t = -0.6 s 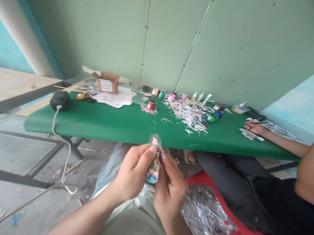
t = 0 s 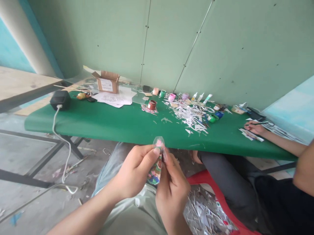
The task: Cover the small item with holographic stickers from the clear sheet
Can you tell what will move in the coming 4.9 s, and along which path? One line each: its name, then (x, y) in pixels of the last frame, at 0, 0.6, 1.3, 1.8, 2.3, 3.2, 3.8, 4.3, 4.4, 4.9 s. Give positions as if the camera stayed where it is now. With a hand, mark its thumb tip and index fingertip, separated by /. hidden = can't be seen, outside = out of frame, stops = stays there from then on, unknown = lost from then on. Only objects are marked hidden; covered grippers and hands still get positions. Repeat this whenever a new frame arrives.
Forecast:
colorful patterned strip with clear film: (156, 166) (158, 167) (157, 164) (156, 164) (160, 174) (157, 142) (169, 147) (160, 139) (159, 137) (163, 140)
small pink craft knife: (163, 156) (165, 154) (164, 150) (173, 146) (174, 149) (178, 156) (177, 160) (176, 163) (169, 162) (169, 159)
left hand: (159, 148)/(154, 168) (163, 149)/(153, 169) (160, 147)/(154, 164) (163, 148)/(155, 166) (165, 163)/(158, 175) (171, 154)/(162, 161) (173, 168)/(163, 176) (173, 153)/(165, 166) (172, 150)/(163, 165) (173, 153)/(161, 169)
right hand: (164, 163)/(159, 144) (165, 163)/(164, 143) (164, 159)/(162, 141) (170, 149)/(169, 138) unknown

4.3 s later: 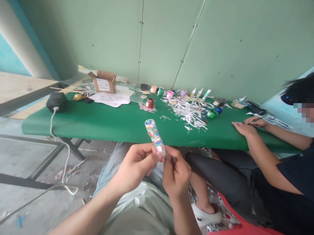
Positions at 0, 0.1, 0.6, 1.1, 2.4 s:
colorful patterned strip with clear film: (155, 137) (154, 136) (158, 138) (159, 139) (163, 142)
small pink craft knife: (173, 161) (166, 160) (166, 157) (166, 159) hidden
left hand: (167, 151)/(161, 164) (167, 148)/(159, 163) (168, 151)/(157, 168) (169, 155)/(155, 168) (160, 153)/(165, 150)
right hand: (168, 155)/(159, 151) (165, 156)/(155, 150) (162, 152)/(158, 158) (162, 154)/(157, 161) (164, 154)/(158, 158)

